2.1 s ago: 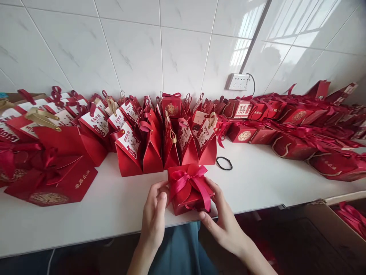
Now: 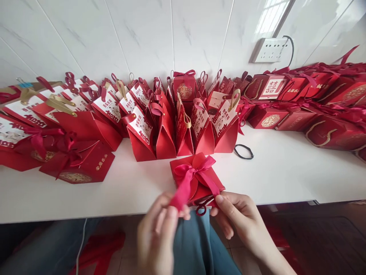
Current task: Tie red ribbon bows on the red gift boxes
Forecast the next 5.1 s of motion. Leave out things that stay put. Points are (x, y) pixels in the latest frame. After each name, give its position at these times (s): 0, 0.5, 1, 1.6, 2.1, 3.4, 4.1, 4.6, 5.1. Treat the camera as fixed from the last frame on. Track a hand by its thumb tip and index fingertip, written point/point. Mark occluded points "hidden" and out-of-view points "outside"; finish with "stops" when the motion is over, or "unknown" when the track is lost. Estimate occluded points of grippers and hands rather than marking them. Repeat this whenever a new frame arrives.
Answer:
red gift box with petal flaps: (196, 183) (203, 182) (203, 184) (207, 204) (192, 194) (207, 208) (212, 204) (218, 201) (213, 196)
red satin ribbon: (193, 173) (213, 174) (213, 174) (206, 195) (198, 182) (207, 197) (211, 195) (215, 190) (213, 190)
left hand: (177, 200)/(185, 215) (240, 225)/(249, 238) (228, 231)/(231, 253) (154, 191)/(148, 213) (115, 195)/(107, 214) (82, 198)/(70, 218) (198, 203)/(206, 188) (205, 198)/(210, 194) (204, 202)/(212, 193)

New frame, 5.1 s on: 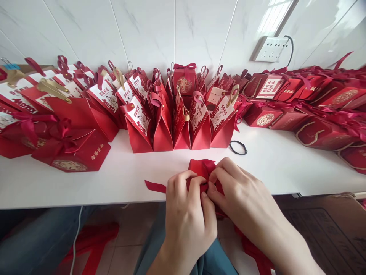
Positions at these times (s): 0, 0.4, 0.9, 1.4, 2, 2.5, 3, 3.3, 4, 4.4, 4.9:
red gift box with petal flaps: (207, 186) (208, 187) (208, 188) (209, 188) (209, 188) (211, 190) (211, 189) (212, 188) (213, 190) (213, 189) (215, 193)
red satin ribbon: (207, 180) (208, 182) (210, 182) (210, 182) (212, 181) (212, 182) (211, 182) (211, 181) (213, 181) (214, 180) (215, 183)
left hand: (199, 191)/(206, 183) (201, 193)/(206, 183) (201, 193)/(207, 183) (201, 193)/(206, 183) (204, 188)/(210, 186) (203, 185)/(209, 187) (204, 184)/(208, 188) (205, 183)/(207, 187) (206, 186)/(209, 186) stops
right hand: (217, 179)/(217, 188) (216, 182)/(215, 186) (219, 183)/(219, 188) (221, 183)/(219, 190) (217, 184)/(217, 191) (218, 183)/(217, 191) (218, 183)/(216, 190) (218, 181)/(218, 189) (219, 181)/(220, 189) (221, 179)/(220, 186) (224, 184)/(222, 191)

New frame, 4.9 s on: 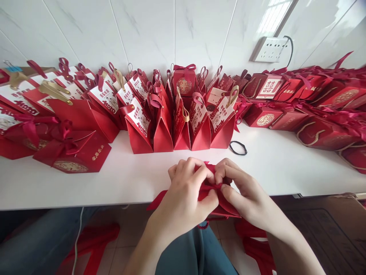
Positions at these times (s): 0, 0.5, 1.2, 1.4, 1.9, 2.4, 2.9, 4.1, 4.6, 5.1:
red gift box with petal flaps: (214, 194) (212, 191) (215, 182) (215, 182) (220, 137) (197, 86) (198, 96) (196, 111) stops
red satin ribbon: (215, 183) (219, 178) (212, 174) (210, 168) (219, 74) (189, 36) (199, 49) (186, 72) (179, 96) (180, 49)
left hand: (205, 189)/(212, 187) (200, 180)/(202, 182) (160, 137)/(162, 148) (162, 99)/(176, 115) (222, 15)/(211, 72) outside/(205, 20) (195, 29)/(202, 55) outside/(152, 16) (140, 39)/(128, 69) outside/(151, 12)
right hand: (224, 185)/(222, 192) (244, 181)/(259, 184) (294, 152)/(290, 151) (270, 136)/(266, 131) (224, 57)/(213, 87) (200, 22)/(200, 59) (209, 30)/(210, 59) (197, 97)/(204, 104) (202, 131)/(199, 130) unknown

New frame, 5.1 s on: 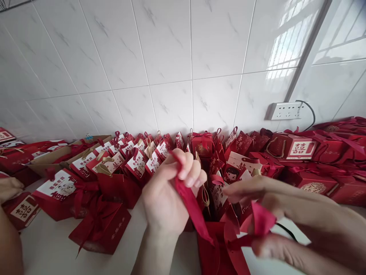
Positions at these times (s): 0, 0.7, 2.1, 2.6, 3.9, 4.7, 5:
red satin ribbon: (201, 222) (240, 185) (229, 196) (225, 190) (230, 184) (237, 185) (247, 189)
left hand: (185, 162)/(179, 174) (231, 170)/(225, 175) (213, 161)/(215, 181) (214, 165)/(213, 190) (215, 166)/(220, 183) (218, 166)/(218, 181) (229, 169)/(230, 185)

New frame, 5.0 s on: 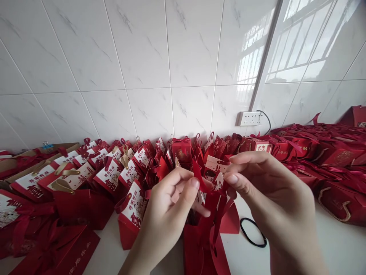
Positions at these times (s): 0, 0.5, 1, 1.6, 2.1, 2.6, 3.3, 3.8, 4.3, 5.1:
red gift box with petal flaps: (205, 252) (205, 252) (205, 252) (205, 252) (205, 252) (205, 252) (205, 252) (205, 252) outside outside
red satin ribbon: (212, 195) (222, 192) (222, 191) (220, 190) (232, 201) (210, 217) (213, 252) (208, 251) (211, 271) (207, 274)
left hand: (197, 176)/(200, 191) (224, 191)/(220, 200) (221, 193)/(221, 198) (213, 191)/(216, 193) (226, 207)/(234, 212) (168, 205)/(165, 213) (131, 255)/(129, 266) (140, 266)/(135, 264) (193, 269)/outside outside
right hand: (224, 172)/(229, 163) (221, 175)/(238, 174) (222, 186)/(226, 204) (221, 174)/(234, 196) (228, 173)/(242, 192) (259, 204)/(270, 227) (324, 257)/outside (301, 269)/(303, 265) (222, 246)/(232, 267) (229, 256)/outside

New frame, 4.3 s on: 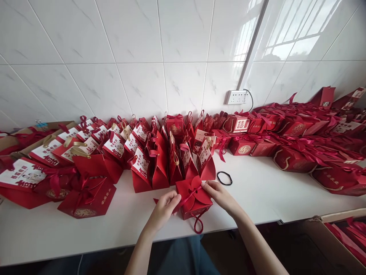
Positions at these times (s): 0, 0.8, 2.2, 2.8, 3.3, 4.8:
red gift box with petal flaps: (193, 198) (191, 200) (185, 192) (185, 191) (185, 191) (187, 188)
red satin ribbon: (193, 192) (190, 194) (186, 190) (186, 189) (187, 189) (183, 179)
left hand: (182, 192)/(175, 206) (170, 203)/(171, 205) (172, 192)/(165, 197) (173, 191)/(162, 195) (174, 191)/(169, 197) (183, 179)/(178, 180)
right hand: (200, 180)/(206, 192) (203, 181)/(208, 197) (195, 185)/(201, 189) (198, 187)/(207, 189) (198, 191)/(202, 197) (184, 178)/(180, 183)

